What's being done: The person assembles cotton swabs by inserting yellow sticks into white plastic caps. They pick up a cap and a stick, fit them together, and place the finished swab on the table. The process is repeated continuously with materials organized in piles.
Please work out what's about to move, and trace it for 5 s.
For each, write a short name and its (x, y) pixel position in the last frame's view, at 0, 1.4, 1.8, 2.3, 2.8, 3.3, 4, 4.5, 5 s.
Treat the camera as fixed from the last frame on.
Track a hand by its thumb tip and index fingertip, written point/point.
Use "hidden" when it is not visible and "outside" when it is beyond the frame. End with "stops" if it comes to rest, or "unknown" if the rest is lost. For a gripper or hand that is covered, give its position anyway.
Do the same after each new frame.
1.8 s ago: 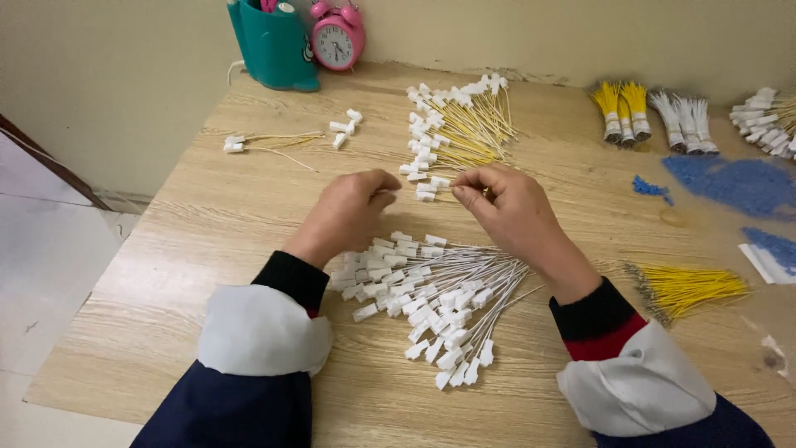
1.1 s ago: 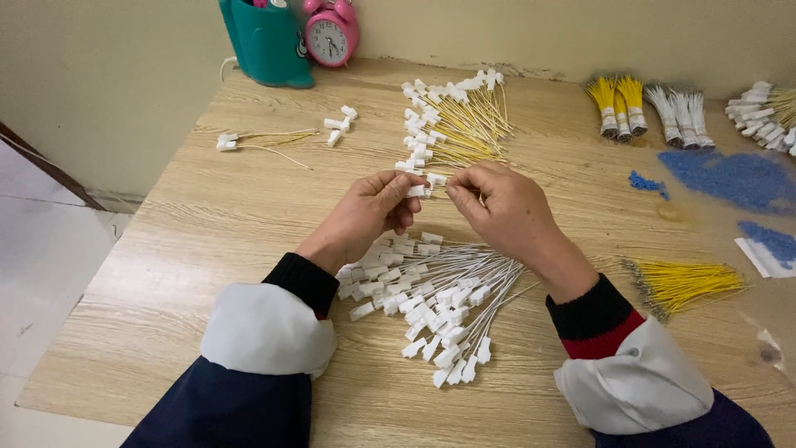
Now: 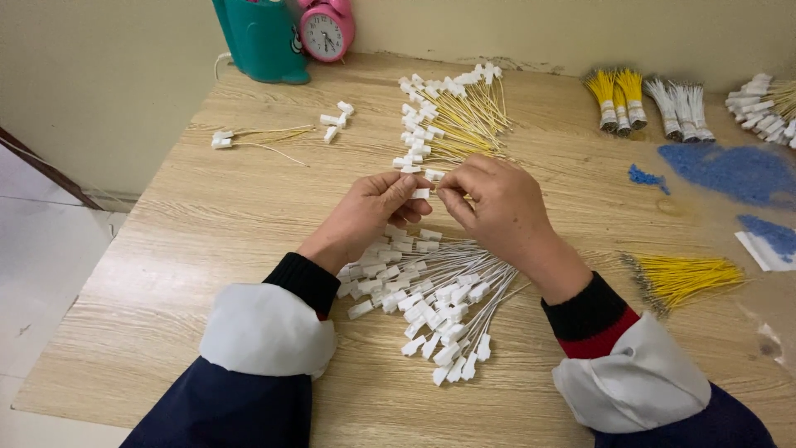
small bunch of yellow sticks: hidden hidden (666, 273) (636, 264) (628, 256) (612, 241) (611, 234) (676, 164) (764, 145)
loose pile of yellow sticks: (682, 276) (682, 276) (682, 276) (682, 276) (723, 296) (725, 314) (725, 326) (742, 324) (740, 326)
left hand: (414, 175)/(431, 184) (436, 241)/(443, 235) (432, 222)/(437, 206) (685, 431)/(690, 347) (708, 367)/(665, 285) (653, 331)/(648, 319) (642, 335)/(641, 329) (648, 337)/(650, 329) (656, 337)/(650, 320)
right hand: (444, 189)/(443, 193) (522, 171)/(511, 163) (649, 268)/(634, 239) (634, 259)/(630, 256) (634, 257)/(640, 256) (617, 251)/(625, 254) (615, 249)/(625, 249) (675, 171)/(665, 170) (762, 132)/(728, 135)

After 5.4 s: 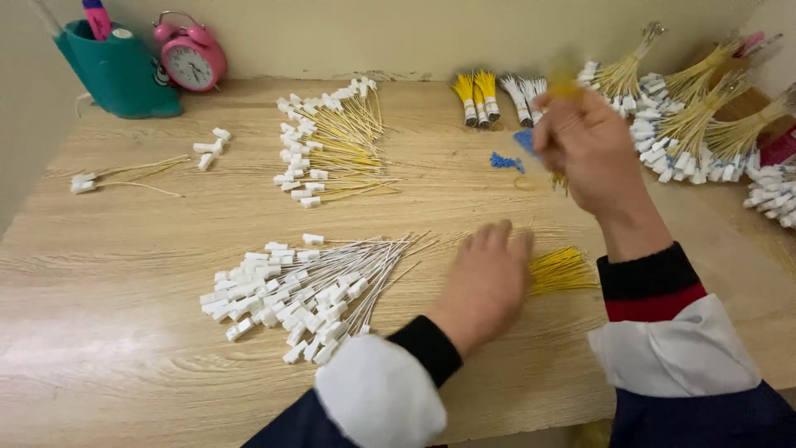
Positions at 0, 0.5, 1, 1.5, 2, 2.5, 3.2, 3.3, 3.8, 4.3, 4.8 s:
small bunch of yellow sticks: (562, 100) (386, 178) (365, 143) (359, 162) (352, 178) (347, 174) (353, 171) (352, 171) (357, 175) stops
white-capped stick: (316, 239) (316, 239) (316, 239) (317, 243) (317, 228) (317, 232) (314, 188) stops
left hand: (523, 263)/(526, 239) (354, 112)/(383, 115) (317, 189)/(323, 167) (333, 235)/(329, 225) (321, 202)/(327, 188) (326, 189)/(331, 189) (310, 182)/(325, 181) (306, 180)/(323, 181) (302, 173)/(322, 183) stops
right hand: (556, 93)/(536, 101) (378, 186)/(384, 197) (367, 151)/(377, 174) (350, 176)/(358, 181) (342, 188)/(349, 200) (332, 180)/(345, 197) (341, 189)/(341, 189) (342, 188)/(342, 190) (352, 192)/(352, 197) stops

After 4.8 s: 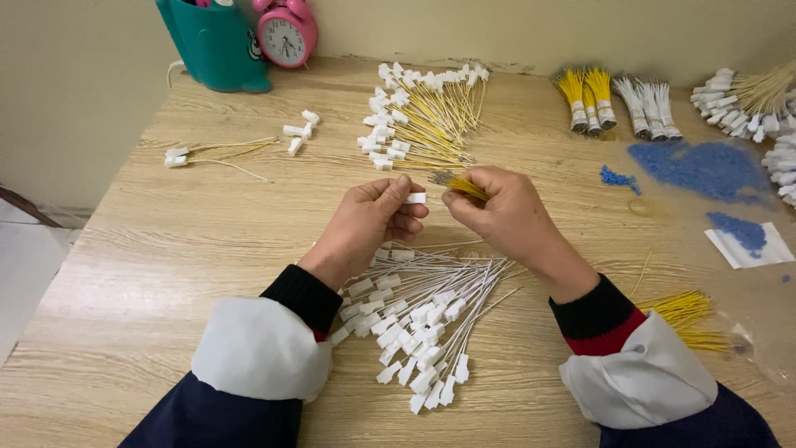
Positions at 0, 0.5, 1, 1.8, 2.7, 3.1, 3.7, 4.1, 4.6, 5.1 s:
small bunch of yellow sticks: (464, 185) (457, 190) (448, 190) (465, 163) (440, 193) (453, 186) (456, 185) (452, 189) (449, 189) (444, 191)
white-capped stick: (405, 255) (405, 255) (405, 255) (396, 249) (418, 215) (409, 201) (411, 195) (413, 198) stops
left hand: (405, 174)/(421, 191) (406, 174)/(423, 192) (411, 174)/(418, 189) (381, 245)/(381, 233) (414, 203)/(413, 197) (397, 192)/(411, 186) (400, 197)/(412, 182) (408, 201)/(416, 183) (409, 198)/(417, 186) (412, 201)/(420, 190)
right hand: (451, 202)/(454, 204) (441, 201)/(447, 202) (436, 197)/(436, 197) (449, 173)/(458, 180) (430, 206)/(432, 210) (438, 203)/(439, 202) (444, 203)/(442, 199) (443, 205)/(439, 201) (437, 205)/(437, 201) (436, 203)/(432, 204)

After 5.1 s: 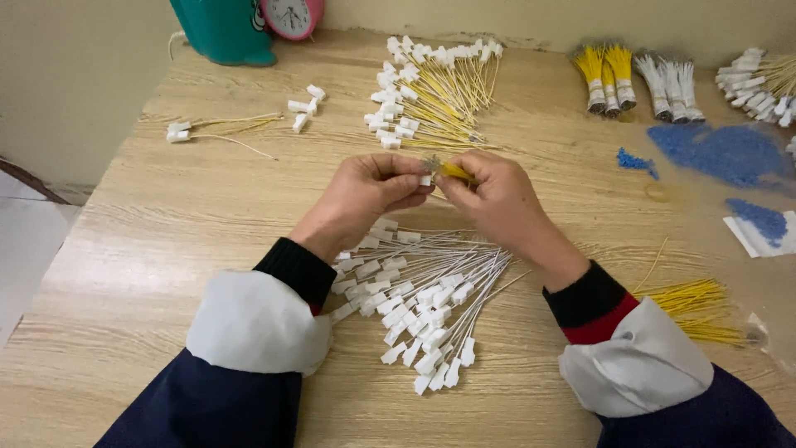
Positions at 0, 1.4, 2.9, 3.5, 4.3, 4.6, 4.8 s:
small bunch of yellow sticks: (454, 171) (451, 159) (441, 166) (465, 158) stops
white-capped stick: (427, 180) (429, 162) stops
white-capped stick: (412, 236) (412, 236) (423, 191) (417, 174) stops
left hand: (420, 180)/(428, 169) (401, 194)/(404, 178) (422, 169)/(423, 168) (411, 174)/(414, 156) (397, 161)/(409, 152) stops

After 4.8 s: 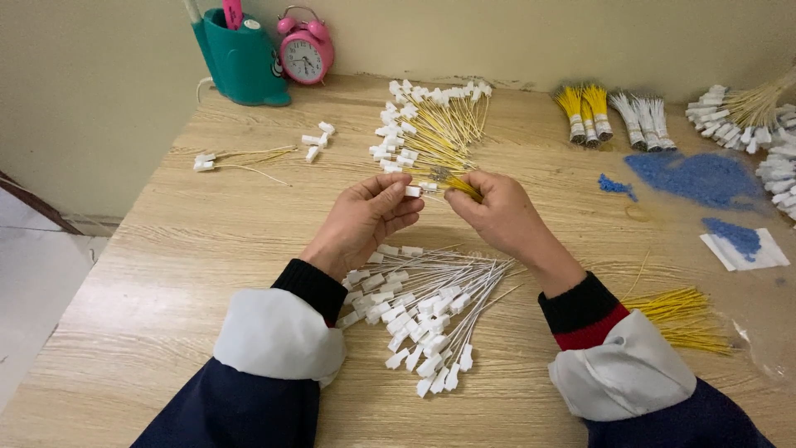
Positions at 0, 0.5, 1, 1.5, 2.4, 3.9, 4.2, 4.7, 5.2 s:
small bunch of yellow sticks: (458, 184) (450, 189) (488, 176) (453, 182) (438, 195) (444, 188) (456, 188) stops
white-capped stick: (414, 192) (424, 198) (405, 189) (385, 182) stops
white-capped stick: hidden hidden (411, 248) (408, 211) (421, 204) (420, 208) (419, 203) stops
left hand: (401, 185)/(410, 179) (413, 192)/(418, 186) (402, 194)/(403, 185) (416, 256)/(414, 248) (418, 211)/(420, 200) (419, 201)/(421, 196) (415, 201)/(416, 189) (408, 194)/(415, 185) (405, 184)/(417, 186)
right hand: (450, 200)/(447, 201) (440, 204)/(438, 206) (481, 199)/(487, 204) (456, 192)/(459, 203) (442, 200)/(445, 216) (437, 195)/(443, 203) (434, 200)/(443, 202) (443, 208)/(445, 202) (446, 208)/(446, 199)

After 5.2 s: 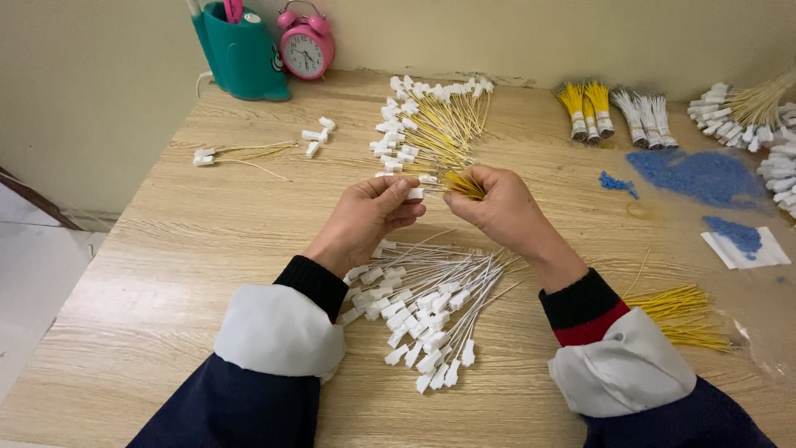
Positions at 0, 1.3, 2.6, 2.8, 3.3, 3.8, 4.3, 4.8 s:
small bunch of yellow sticks: (463, 185) (476, 172) (428, 211) (443, 191) (454, 184) (446, 196) (463, 198) (446, 189)
white-capped stick: hidden (395, 245) (412, 239) (415, 219) (418, 209) (413, 192) (389, 190) (424, 197)
left hand: (406, 179)/(418, 182) (400, 177)/(399, 176) (417, 245)/(409, 242) (405, 224)/(410, 226) (397, 213)/(406, 210) (405, 182)/(406, 165) (382, 169)/(388, 172) (423, 192)/(427, 190)
right hand: (447, 203)/(448, 194) (465, 190)/(469, 190) (420, 218)/(421, 228) (438, 203)/(442, 219) (452, 195)/(449, 204) (446, 206)/(454, 226) (460, 212)/(472, 225) (427, 203)/(433, 200)

